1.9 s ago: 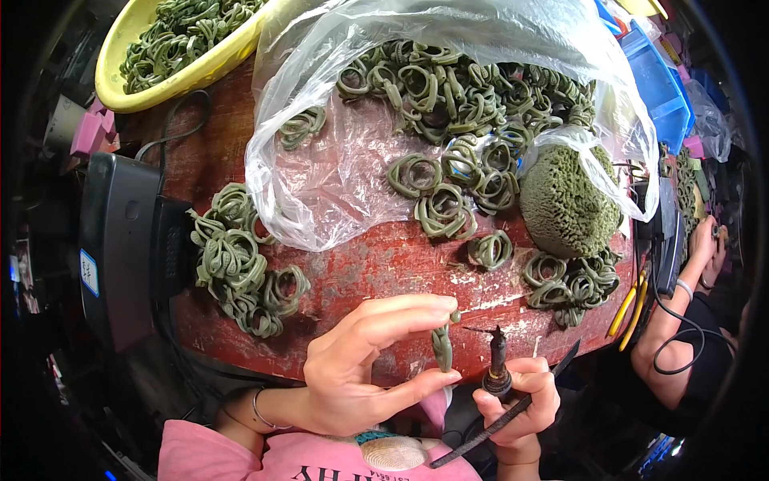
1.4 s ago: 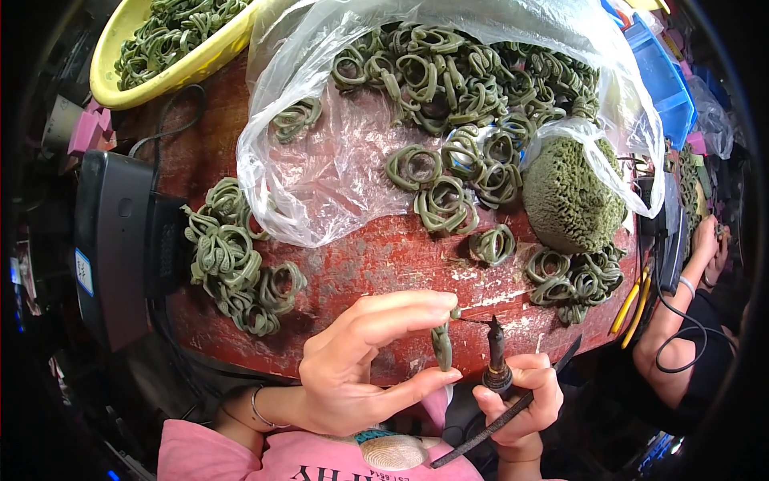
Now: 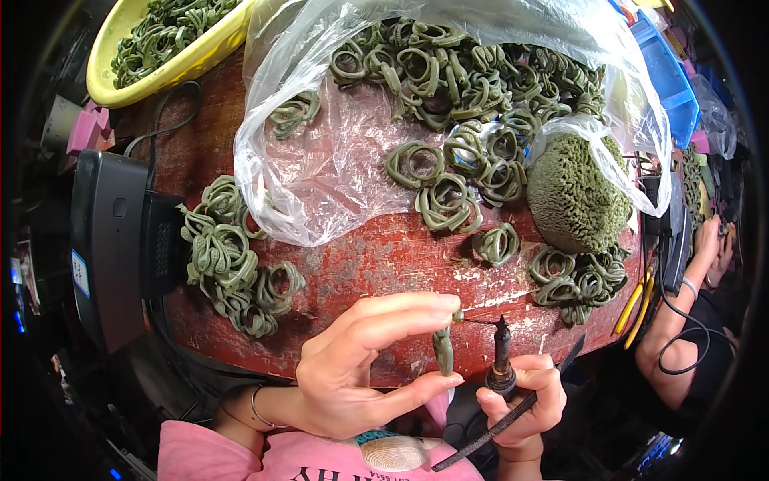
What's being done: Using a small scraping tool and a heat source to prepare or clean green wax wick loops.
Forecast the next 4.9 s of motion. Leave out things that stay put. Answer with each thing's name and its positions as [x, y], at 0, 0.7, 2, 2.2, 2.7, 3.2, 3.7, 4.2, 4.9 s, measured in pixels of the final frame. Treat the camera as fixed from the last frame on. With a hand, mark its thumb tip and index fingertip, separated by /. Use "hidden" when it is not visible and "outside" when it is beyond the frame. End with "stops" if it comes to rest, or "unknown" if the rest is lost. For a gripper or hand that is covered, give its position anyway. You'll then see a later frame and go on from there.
green wax ring: hidden [447, 349] [445, 343] [444, 343] [441, 341] [426, 338] [432, 338] [434, 337] [431, 352]
black soldering iron: [500, 374] [507, 378] [491, 382] [489, 381] [490, 381] [569, 355] [647, 227] [638, 231] [638, 231]
thin dark metal scraping tool: [514, 412] [518, 415] [510, 416] [509, 415] [511, 415] [560, 400] [626, 276] [613, 416] [558, 339]
right hand: [463, 391]/[513, 374] [467, 396]/[515, 380] [451, 397]/[504, 382] [449, 397]/[502, 383] [451, 398]/[503, 383] [524, 372]/[565, 369] [638, 235]/[639, 242] [646, 409]/[607, 315] [547, 344]/[511, 337]

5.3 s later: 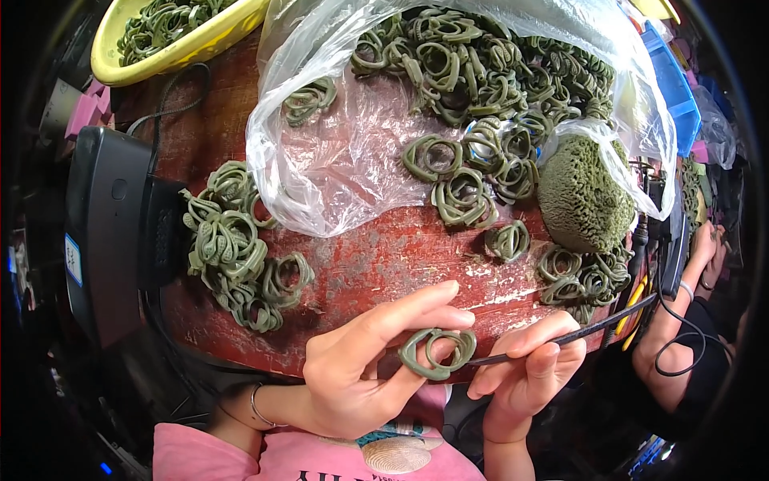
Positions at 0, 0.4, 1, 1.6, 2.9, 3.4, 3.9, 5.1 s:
green wax ring: [437, 352] [450, 361] [460, 350] [459, 348] [458, 351] [456, 349] [449, 349] [456, 351]
thin dark metal scraping tool: [562, 340] [566, 355] [567, 351] [566, 344] [563, 342] [564, 365] [556, 370] [553, 388]
left hand: [443, 349]/[443, 283] [441, 351]/[428, 320] [443, 348]/[441, 314] [444, 343]/[443, 311] [443, 350]/[440, 314] [453, 350]/[431, 319] [439, 352]/[443, 320] unknown
right hand: [556, 345]/[508, 348] [545, 364]/[505, 358] [555, 361]/[514, 355] [551, 348]/[509, 350] [550, 345]/[508, 348] [543, 367]/[506, 357] [533, 387]/[494, 353] [526, 396]/[498, 358]

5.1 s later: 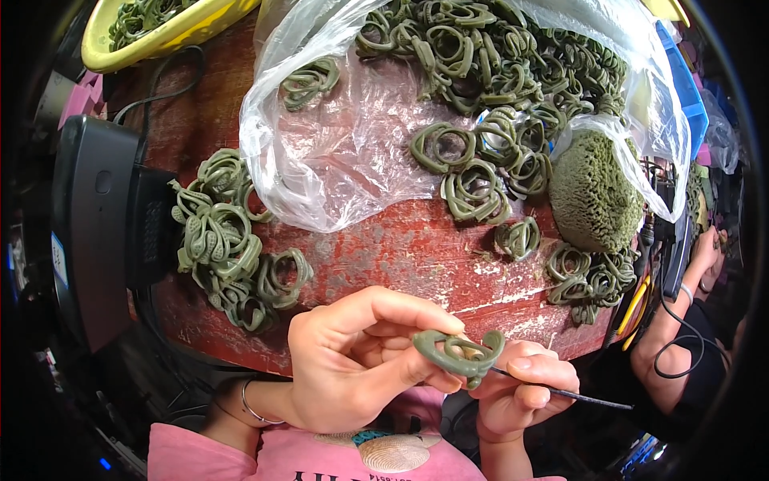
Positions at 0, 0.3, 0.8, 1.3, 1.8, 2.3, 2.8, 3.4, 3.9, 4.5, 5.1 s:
green wax ring: [464, 354] [465, 355] [472, 346] [478, 343] [485, 339] [480, 345] [482, 350] [485, 349] [487, 350] [482, 359] [481, 367]
thin dark metal scraping tool: [561, 392] [567, 384] [557, 401] [563, 397] [571, 384] [566, 384] [573, 372] [574, 375] [572, 379] [572, 373] [565, 367]
right hand: [533, 401]/[505, 361] [548, 398]/[510, 360] [522, 407]/[510, 356] [547, 402]/[528, 359] [555, 387]/[544, 353] [548, 393]/[535, 353] [564, 384]/[527, 355] [576, 396]/[545, 359] [567, 390]/[540, 353] [574, 389]/[535, 359] [578, 376]/[530, 359]

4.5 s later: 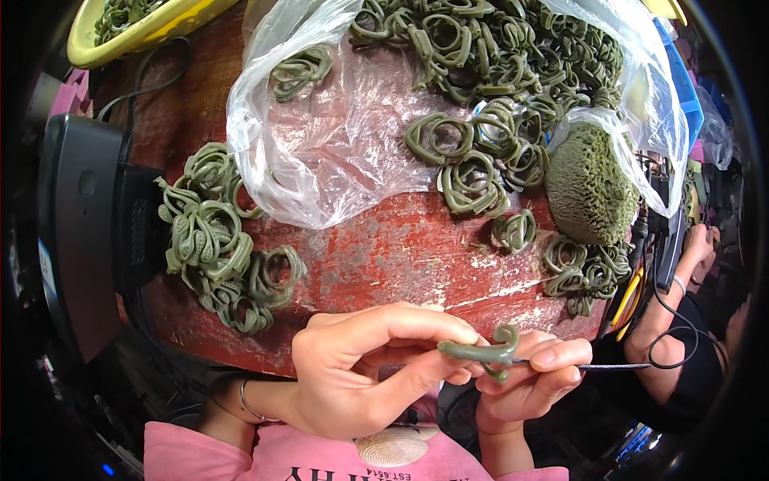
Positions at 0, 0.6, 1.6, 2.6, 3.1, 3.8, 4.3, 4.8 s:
thin dark metal scraping tool: [572, 366] [564, 360] [562, 369] [553, 392] [558, 387] [562, 374] [562, 386] [567, 363]
right hand: [574, 382]/[535, 352] [578, 369]/[529, 352] [565, 385]/[521, 357] [548, 408]/[523, 368] [546, 389]/[504, 365] [550, 386]/[520, 358] [551, 395]/[510, 361] [569, 373]/[522, 355]

